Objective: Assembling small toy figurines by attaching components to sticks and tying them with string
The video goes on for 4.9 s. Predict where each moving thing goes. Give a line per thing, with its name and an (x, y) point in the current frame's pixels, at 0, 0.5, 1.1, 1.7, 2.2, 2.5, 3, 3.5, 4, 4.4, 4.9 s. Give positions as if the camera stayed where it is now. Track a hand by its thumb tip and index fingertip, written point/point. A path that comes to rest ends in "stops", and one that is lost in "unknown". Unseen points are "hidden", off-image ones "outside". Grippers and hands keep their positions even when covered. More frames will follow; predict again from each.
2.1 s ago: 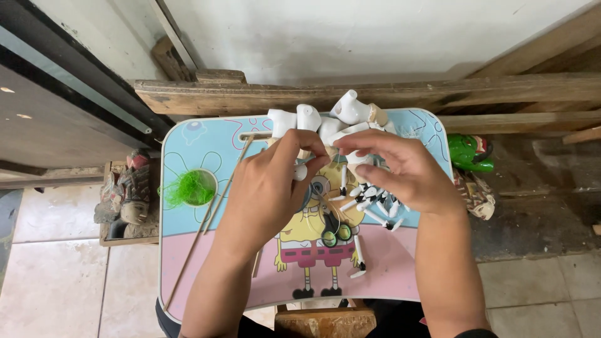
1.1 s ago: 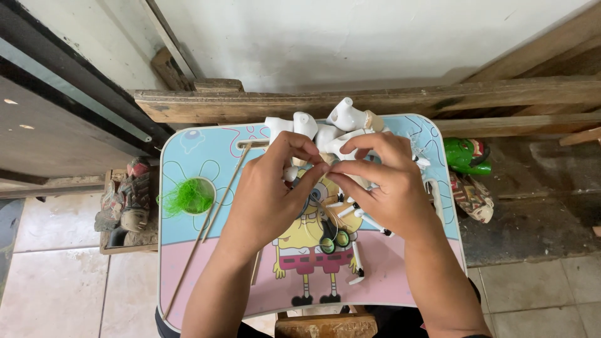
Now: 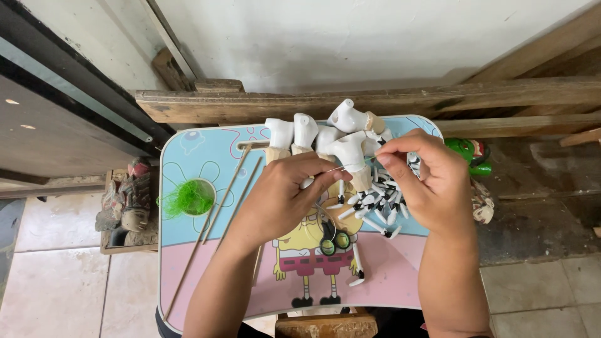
white jointed puppet arm: (307, 183) (303, 176) (285, 166) (286, 170) (316, 159) (330, 155) (334, 160) (313, 166) (309, 168) (320, 161) (338, 163)
thin white string: (355, 163) (371, 156) (414, 132) (377, 156) (347, 176) (347, 173) (356, 171) (353, 162) (348, 164) (354, 171) (354, 172)
left hand: (339, 174)/(349, 179) (335, 170)/(342, 170) (314, 158)/(319, 158) (285, 173)/(301, 147) (324, 164)/(343, 144) (326, 158)/(348, 131) (329, 161)/(346, 151) (344, 171)/(342, 163) (336, 165)/(343, 169) (316, 167)/(352, 147) (328, 169)/(354, 141)
right hand: (385, 154)/(383, 154) (451, 137)/(447, 132) (563, 107)/(558, 103) (477, 133)/(470, 131) (367, 168)/(369, 153) (362, 167)/(360, 163) (369, 160)/(372, 160) (367, 157)/(368, 161) (356, 166)/(356, 161) (358, 164)/(362, 162) (359, 168)/(361, 170)

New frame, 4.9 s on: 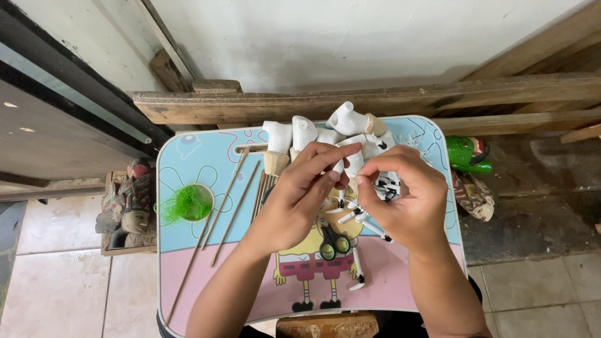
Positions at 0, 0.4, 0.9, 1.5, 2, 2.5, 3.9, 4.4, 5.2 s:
white jointed puppet arm: (337, 169) (337, 169) (338, 169) (339, 170) (341, 170) (341, 169) (335, 174) (337, 177) (344, 180)
thin white string: (353, 177) (353, 177) (351, 176) (349, 177) (352, 174) (348, 172) (342, 150) (343, 156) (344, 157)
left hand: (327, 175)/(353, 147) (325, 174)/(349, 147) (327, 174)/(354, 147) (330, 176)/(355, 146) (331, 177)/(356, 147) (331, 174)/(356, 145) (338, 165)/(341, 147) (334, 161)/(337, 157) (333, 154)/(334, 153)
right hand: (358, 174)/(360, 175) (359, 173)/(361, 176) (356, 173)/(359, 176) (352, 174)/(357, 175) (357, 174)/(360, 174) (355, 169)/(358, 172) (350, 161)/(346, 149) (351, 161)/(345, 152) (356, 165)/(356, 156)

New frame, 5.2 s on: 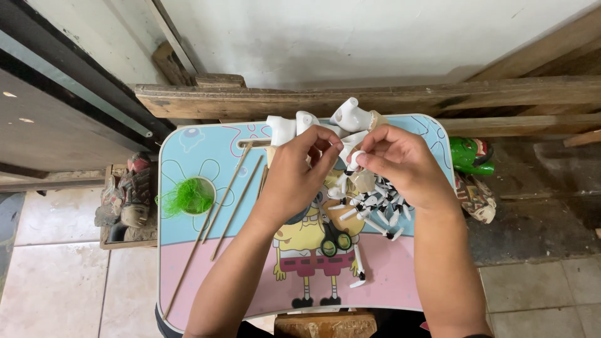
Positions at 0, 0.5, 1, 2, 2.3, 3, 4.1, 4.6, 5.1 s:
white jointed puppet arm: (347, 174) (347, 173) (353, 163) (330, 156) (317, 156) (318, 159) (310, 157) stops
left hand: (337, 146)/(338, 146) (333, 143)/(330, 124) (367, 178)/(350, 136) (341, 159)/(347, 152) (339, 157)/(340, 155) (344, 160)/(343, 158) (337, 158)/(341, 151) (340, 157)/(342, 154) (342, 162)/(343, 158)
right hand: (360, 159)/(361, 150) (351, 165)/(347, 154) (349, 161)/(356, 145) (354, 152)/(356, 148) (355, 152)/(353, 150) (355, 158)/(352, 140) (355, 159)/(363, 151) (354, 162)/(363, 146) (351, 165)/(349, 159)

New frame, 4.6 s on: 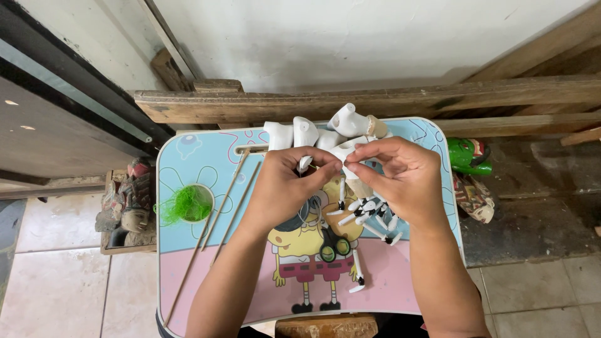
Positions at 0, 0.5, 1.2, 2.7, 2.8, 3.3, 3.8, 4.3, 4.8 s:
white jointed puppet arm: (304, 167) (306, 169) (306, 180) (289, 167) (287, 166) (290, 165) (294, 165) (301, 166) (303, 166)
thin white string: (341, 165) (341, 168) (332, 166) (304, 167) (304, 165) (305, 163) (305, 163) stops
left hand: (336, 165)/(338, 162) (338, 170)/(339, 166) (316, 177)/(317, 163) (329, 156)/(331, 154) (327, 155)/(329, 153) (321, 157)/(325, 157) (321, 157)/(324, 157) (325, 156)/(327, 154) (327, 158)/(326, 157)
right hand: (350, 170)/(358, 153) (348, 172)/(345, 166) (384, 153)/(386, 153) (402, 131)/(397, 117) (407, 127)/(404, 113) (339, 175)/(342, 143) (342, 162)/(344, 143) (350, 153)/(354, 133) (349, 155)/(351, 135)

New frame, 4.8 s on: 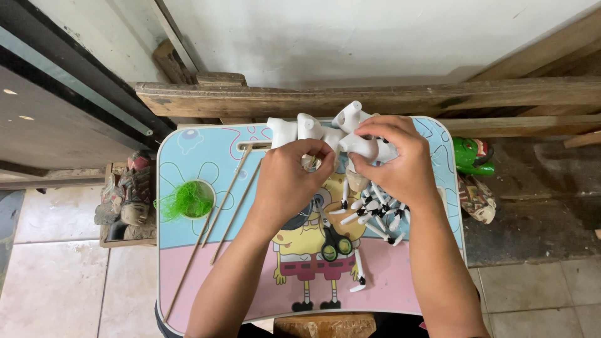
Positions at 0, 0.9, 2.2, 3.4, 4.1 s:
thin white string: (314, 162) (314, 163) (321, 158) (323, 155) (325, 152)
left hand: (332, 156)/(331, 155) (330, 159)/(329, 157) (333, 163)/(330, 149) (334, 157)/(327, 142) (335, 152)/(333, 149)

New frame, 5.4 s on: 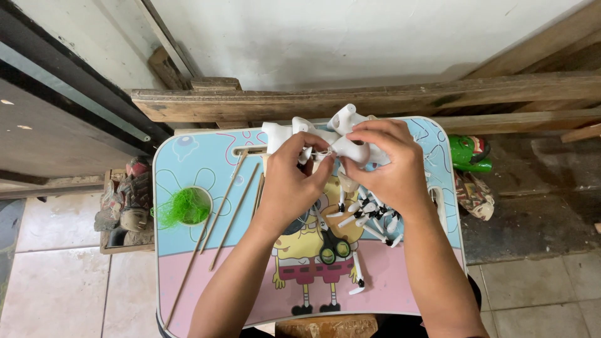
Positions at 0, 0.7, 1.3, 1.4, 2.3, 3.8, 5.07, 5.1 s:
white jointed puppet arm: (305, 157) (310, 158) (311, 167) (312, 167) (312, 169) (313, 170) hidden hidden
thin white string: (320, 153) (323, 155) hidden hidden (368, 146) (378, 149) (377, 154) (376, 154)
white puppet torso with wooden base: (351, 151) (350, 149) (343, 155) (341, 158) (347, 163) (354, 162) (348, 172) (348, 172)
left hand: (328, 156)/(325, 148) (340, 163)/(322, 140) (341, 157)/(336, 141) (341, 158)/(336, 143) (343, 165)/(341, 146) (348, 167)/(350, 143) (337, 176)/(340, 160) (336, 177)/(340, 161)
right hand: (344, 157)/(349, 137) (346, 156)/(359, 126) (340, 162)/(353, 146) (342, 166)/(351, 149) (373, 148)/(371, 152) (429, 130)/(432, 131) (387, 145)/(388, 147) (387, 145)/(387, 147)

